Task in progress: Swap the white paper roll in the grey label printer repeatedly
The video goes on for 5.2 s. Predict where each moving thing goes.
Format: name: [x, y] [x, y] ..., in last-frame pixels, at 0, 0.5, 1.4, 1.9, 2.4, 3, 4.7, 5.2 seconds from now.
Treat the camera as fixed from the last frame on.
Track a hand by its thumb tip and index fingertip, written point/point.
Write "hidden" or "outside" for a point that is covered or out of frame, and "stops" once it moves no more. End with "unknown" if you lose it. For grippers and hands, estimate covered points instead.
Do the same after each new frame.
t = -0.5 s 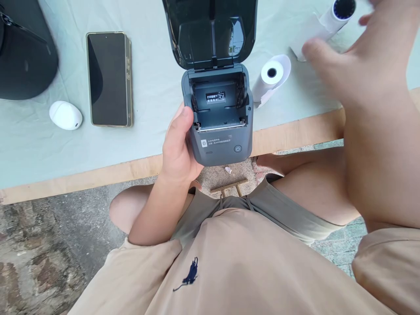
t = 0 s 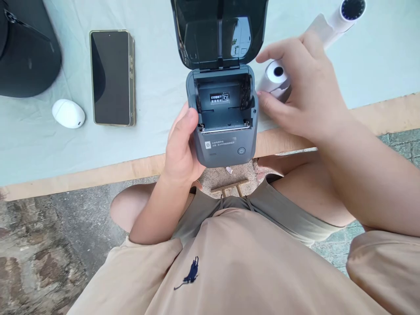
grey label printer: [222, 105] [224, 109] [222, 109] [221, 107] [230, 109] [229, 116] [225, 117] [225, 119]
thick white paper roll with narrow core: [272, 79] hidden [222, 122] [221, 116] [231, 123] [231, 151] [227, 156] [229, 139]
left hand: [183, 105]/[215, 104] [195, 106]/[215, 95] [202, 112]/[216, 101] [212, 125]/[202, 93] [222, 144]/[213, 95] [221, 146]/[210, 92] [182, 98]/[214, 98] unknown
right hand: [257, 97]/[254, 57] [255, 106]/[224, 69] [235, 138]/[237, 135] [230, 137]/[231, 91] unknown

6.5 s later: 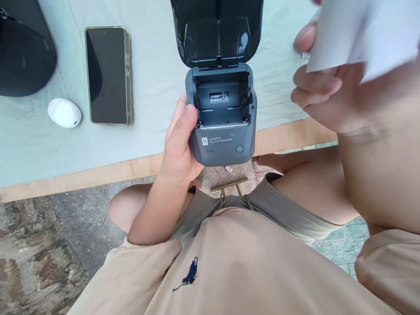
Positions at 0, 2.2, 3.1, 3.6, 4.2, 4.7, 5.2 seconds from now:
grey label printer: [221, 103] [225, 110] [223, 105] [225, 104] [224, 111] [225, 116] [208, 94]
thin white paper roll with wide black core: hidden [238, 101] [224, 114] [226, 112] [230, 144] [231, 154] [218, 139]
thick white paper roll with narrow core: [358, 31] hidden [286, 59] stops
left hand: [192, 93]/[208, 87] [209, 111]/[210, 89] [204, 118]/[208, 91] [225, 137]/[207, 94] [221, 147]/[207, 96] [213, 126]/[217, 99] [173, 94]/[199, 76]
right hand: [338, 16]/[290, 38] [237, 81]/[238, 98] [235, 130]/[240, 126] unknown

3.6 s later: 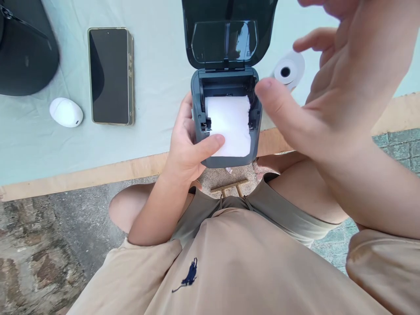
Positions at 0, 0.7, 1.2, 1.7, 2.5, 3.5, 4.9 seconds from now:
grey label printer: [226, 105] [226, 113] [226, 118] [210, 96] [218, 102] [224, 99] [219, 97]
thin white paper roll with wide black core: [228, 114] [232, 144] [232, 155] [219, 142] [219, 139] [227, 105] hidden
left hand: [226, 138]/[209, 95] [222, 148]/[208, 97] [214, 127]/[218, 100] [176, 96]/[201, 78] [174, 79]/[210, 84] [196, 90]/[217, 86] [189, 87]/[219, 73]

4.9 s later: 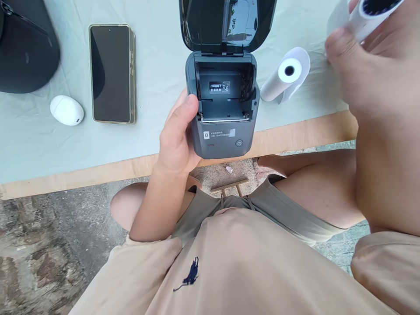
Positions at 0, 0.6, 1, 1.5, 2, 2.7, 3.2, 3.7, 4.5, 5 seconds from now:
grey label printer: [222, 94] [225, 93] [223, 94] [224, 94] [222, 97] [222, 98] [217, 93] [221, 94] [226, 102] [227, 104]
thick white paper roll with narrow core: [282, 79] [282, 79] [278, 82] [306, 53] hidden [223, 92] [218, 101] [226, 108] [230, 138] [230, 146]
left hand: [192, 84]/[224, 71] [195, 87]/[226, 72] [195, 89]/[218, 87] [197, 89]/[223, 79] [192, 89]/[219, 80] [190, 92]/[215, 83] [214, 118]/[207, 83] [219, 130]/[205, 80] [220, 136]/[207, 76] [205, 118]/[205, 76]

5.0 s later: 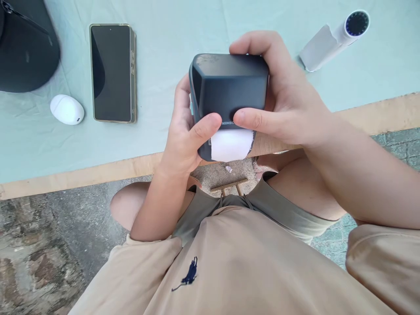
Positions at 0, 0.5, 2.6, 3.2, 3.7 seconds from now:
grey label printer: [228, 103] [226, 104] [217, 88] stops
thick white paper roll with narrow core: [232, 144] [231, 140] [308, 58] [279, 82] [279, 80]
left hand: [207, 117]/[207, 75] [185, 81]/[212, 68] [162, 67]/[218, 81] [167, 67]/[222, 76] [178, 72]/[219, 80]
right hand: [234, 120]/[228, 60] [232, 112]/[225, 59] [286, 52]/[286, 54] [261, 101]/[265, 70] unknown

